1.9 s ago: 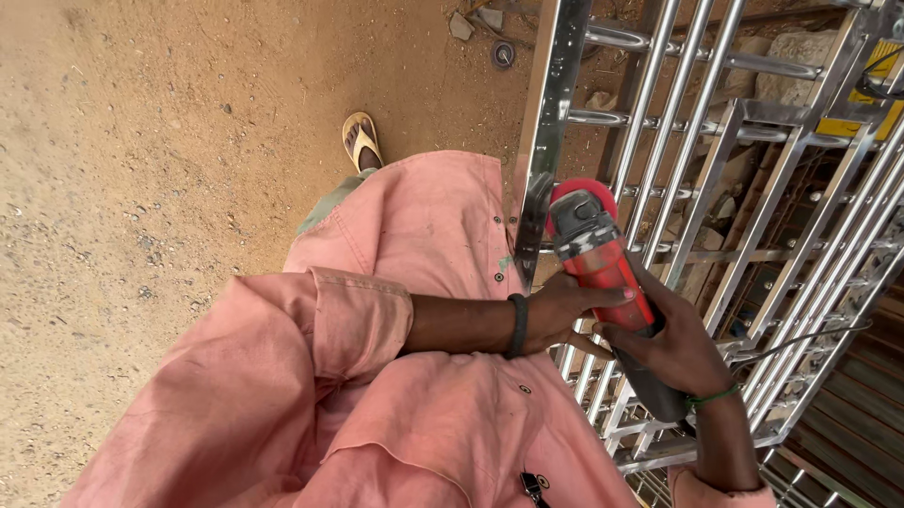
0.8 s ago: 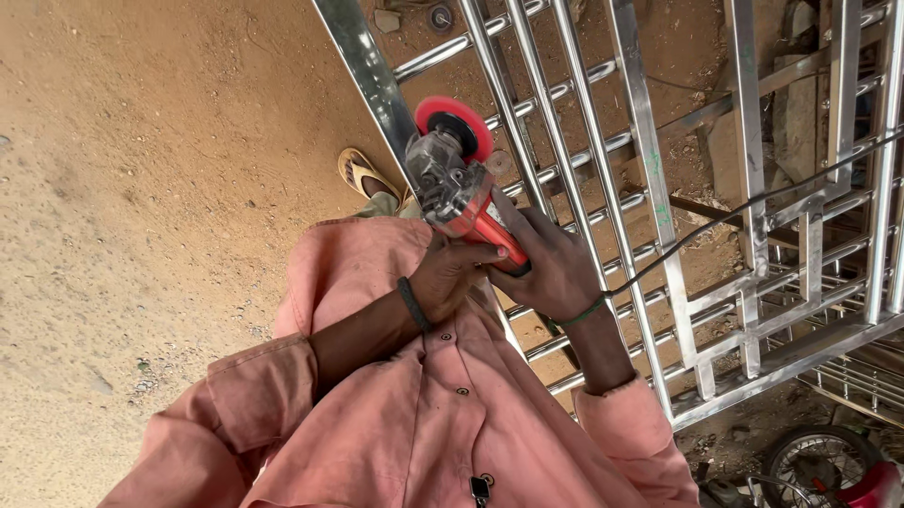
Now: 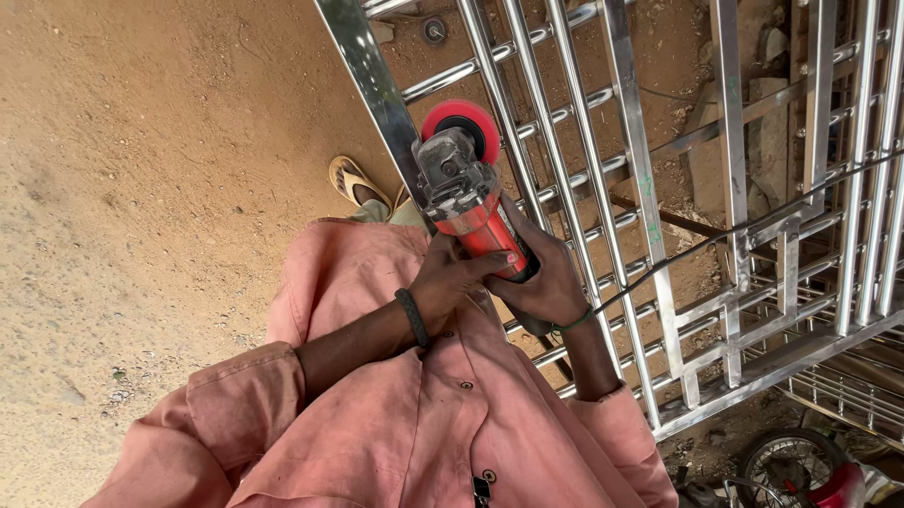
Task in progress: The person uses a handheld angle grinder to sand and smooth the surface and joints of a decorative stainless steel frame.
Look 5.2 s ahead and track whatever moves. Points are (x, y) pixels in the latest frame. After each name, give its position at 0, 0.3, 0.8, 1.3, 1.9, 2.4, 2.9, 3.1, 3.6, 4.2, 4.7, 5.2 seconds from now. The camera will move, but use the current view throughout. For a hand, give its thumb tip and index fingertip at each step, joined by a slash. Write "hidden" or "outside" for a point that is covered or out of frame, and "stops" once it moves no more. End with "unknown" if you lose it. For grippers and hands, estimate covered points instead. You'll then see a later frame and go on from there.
red and black corded angle grinder: (477, 219) (476, 220) (480, 219) (503, 222) (705, 488) outside (663, 467) (656, 466) (632, 461) (645, 472) (678, 437) (680, 421)
left hand: (504, 256)/(497, 227) (511, 267)/(504, 240) (493, 270)/(492, 258) (521, 285)/(515, 247) (617, 469)/(662, 423) (557, 441)/(546, 422) (591, 432)/(584, 420) (598, 432)/(592, 418) (608, 433)/(602, 418) (623, 450)/(611, 423) (690, 503)/(638, 437) (690, 479)/(638, 433)
right hand: (487, 284)/(505, 195) (492, 285)/(509, 192) (489, 293)/(522, 204) (496, 269)/(545, 212) outside/(670, 459) outside/(658, 503) (668, 484)/(654, 454) (661, 485)/(645, 456) (634, 482)/(623, 451) (644, 486)/(635, 460) (675, 450)/(668, 428) (670, 436)/(672, 416)

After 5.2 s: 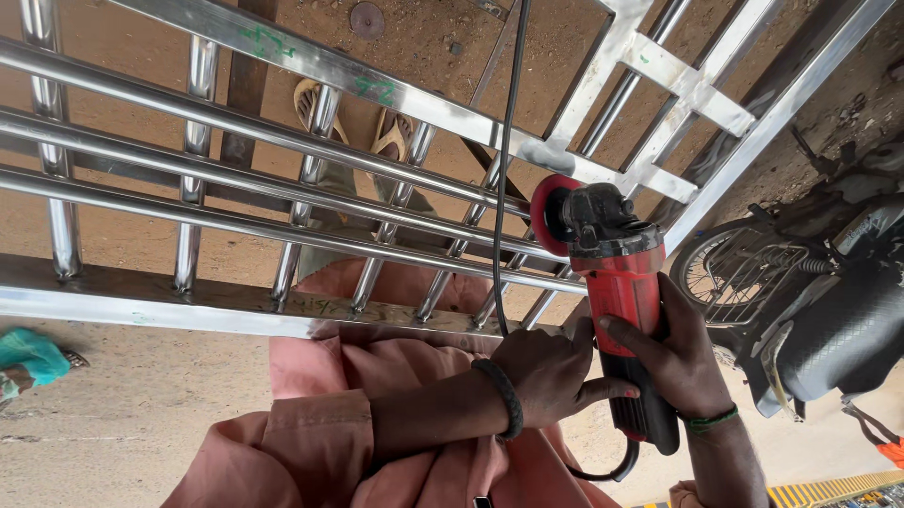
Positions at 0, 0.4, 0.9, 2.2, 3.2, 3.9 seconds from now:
red and black corded angle grinder: (623, 294) (638, 295) (622, 294) (674, 284) (711, 187) (654, 263)
left hand: (629, 392)/(574, 332) (635, 400)/(582, 360) (632, 389)/(578, 330) (694, 350)/(685, 284) (702, 226)/(706, 211) (640, 285)/(627, 286)
right hand: (609, 326)/(619, 283) (625, 322)/(634, 284) (611, 315)/(619, 269) (623, 306)/(643, 275) (656, 212)/(716, 195) (612, 278)/(659, 254)

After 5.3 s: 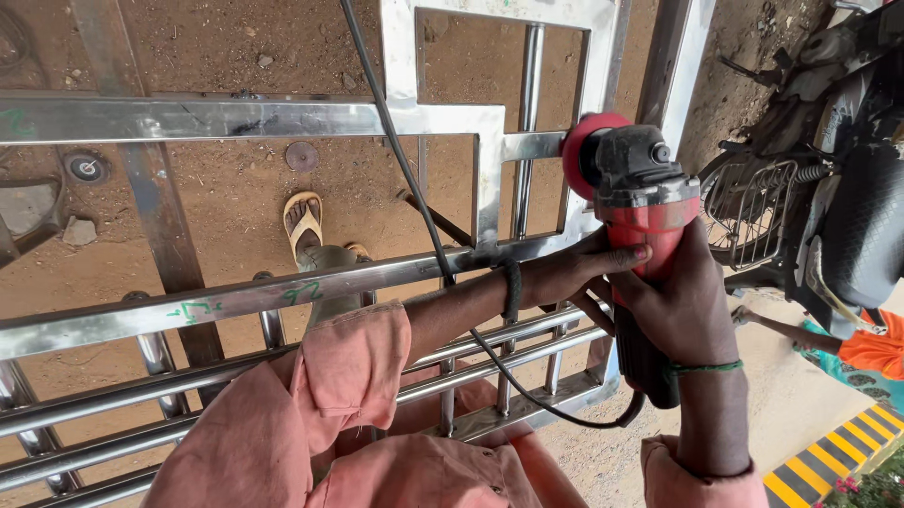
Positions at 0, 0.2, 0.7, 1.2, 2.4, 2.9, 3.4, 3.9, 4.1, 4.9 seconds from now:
red and black corded angle grinder: (647, 233) (646, 229) (644, 227) (644, 228) (639, 212) (661, 251) (659, 223) (662, 203) (658, 200) (635, 221)
left hand: (639, 249)/(650, 239) (637, 251)/(648, 235) (637, 256)/(646, 236) (634, 255)/(641, 226) (638, 249)/(652, 220) (650, 284)/(653, 257) (630, 222)/(647, 233) (623, 215)/(643, 219) (616, 210)/(639, 208) (632, 235)/(636, 212)
right hand: (619, 268)/(658, 214) (615, 262)/(661, 209) (606, 271)/(657, 206) (596, 271)/(657, 224) (590, 265)/(663, 224) (616, 284)/(675, 249) (624, 244)/(655, 199) (608, 226)/(682, 207) (604, 230)/(681, 212) (606, 252)/(632, 197)

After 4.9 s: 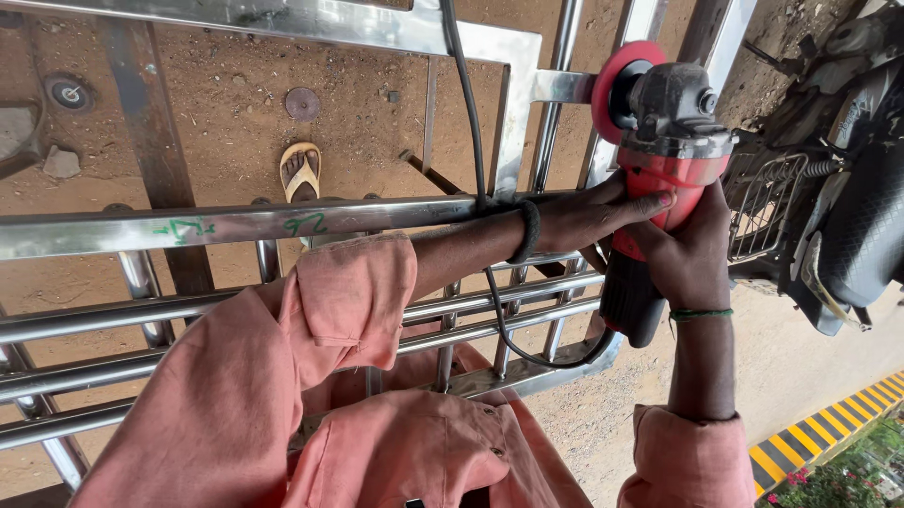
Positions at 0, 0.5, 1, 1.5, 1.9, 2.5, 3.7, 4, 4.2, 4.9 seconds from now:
red and black corded angle grinder: (664, 183) (704, 208) (696, 208) (691, 203) (674, 201) (666, 173) (687, 209) (681, 283) (667, 303) (647, 296)
left hand: (662, 195)/(661, 179) (678, 190)/(698, 227) (672, 190)/(701, 222) (626, 184)/(678, 222) (530, 163)/(613, 208) (439, 188)/(550, 235) (508, 216)/(576, 264) (600, 241)/(604, 282) (615, 260)/(603, 298) (631, 299)/(648, 322)
right hand: (630, 215)/(664, 158) (691, 226)/(682, 188) (681, 229)/(677, 192) (683, 234)/(681, 201) (683, 242)/(680, 210) (678, 231)/(672, 200) (664, 251)/(665, 220) (628, 312)/(644, 278) (614, 325)/(644, 291) (633, 320)/(645, 282)

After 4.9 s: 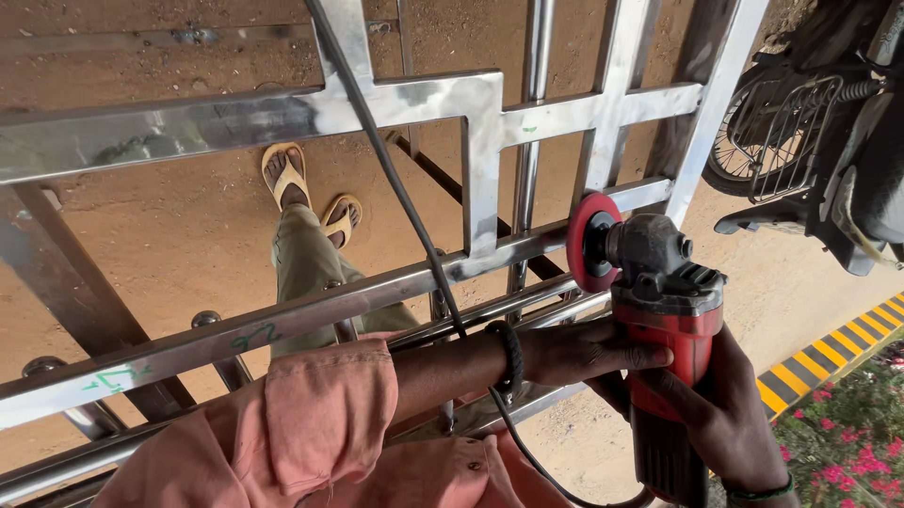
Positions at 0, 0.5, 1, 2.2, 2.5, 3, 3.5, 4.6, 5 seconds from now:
red and black corded angle grinder: (667, 339) (685, 345) (686, 344) (685, 337) (682, 342) (680, 347) (681, 343) (654, 371) (638, 371)
left hand: (648, 361)/(668, 361) (668, 349)/(696, 355) (663, 352)/(686, 349) (664, 348)/(688, 343) (664, 353)/(681, 352) (658, 350)/(679, 344) (657, 348)/(677, 347) (637, 378)/(654, 372) (624, 383)/(634, 377)
right hand: (651, 367)/(663, 313) (680, 368)/(680, 324) (671, 370)/(678, 320) (667, 362)/(672, 317) (667, 366)/(673, 321) (669, 371)/(670, 325) (668, 372)/(667, 327) (647, 399)/(645, 346) (625, 402)/(630, 354)

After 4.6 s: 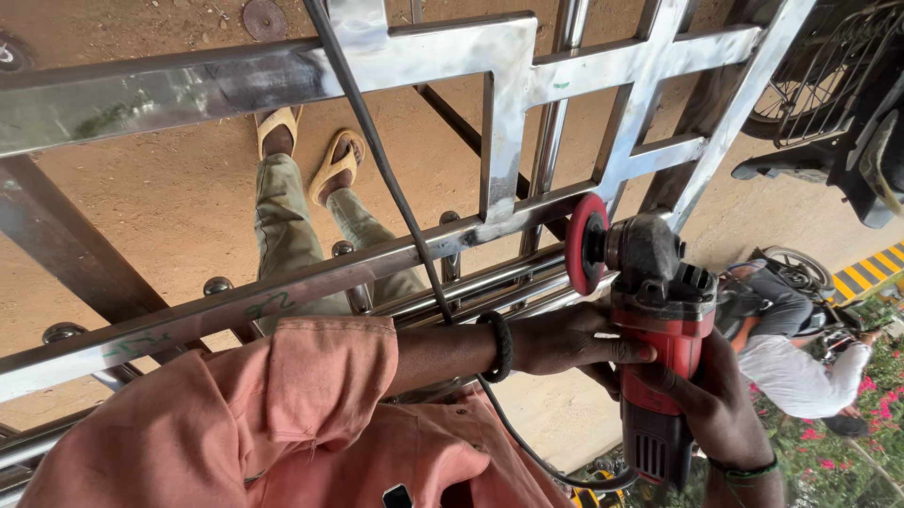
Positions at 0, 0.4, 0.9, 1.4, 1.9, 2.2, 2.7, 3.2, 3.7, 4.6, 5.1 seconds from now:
red and black corded angle grinder: (660, 339) (643, 336) (642, 303) (648, 295) (645, 296) (630, 281) (639, 298) (629, 303) (648, 325) (670, 305) (660, 315)
left hand: (643, 348)/(659, 338) (629, 351)/(638, 340) (627, 346)/(619, 329) (646, 352)/(645, 312) (629, 342)/(640, 292) (617, 326)/(633, 283) (623, 350)/(636, 298) (635, 351)/(635, 302) (635, 347)/(628, 345) (650, 328)/(649, 321) (645, 334)/(644, 331)
right hand: (649, 364)/(652, 312) (627, 365)/(636, 318) (613, 342)/(658, 293) (586, 333)/(665, 299) (568, 329)/(656, 311) (562, 314)/(669, 289) (566, 328)/(655, 310) (569, 328)/(656, 302) (624, 357)/(648, 299) (641, 337)/(666, 283) (634, 344)/(662, 280)

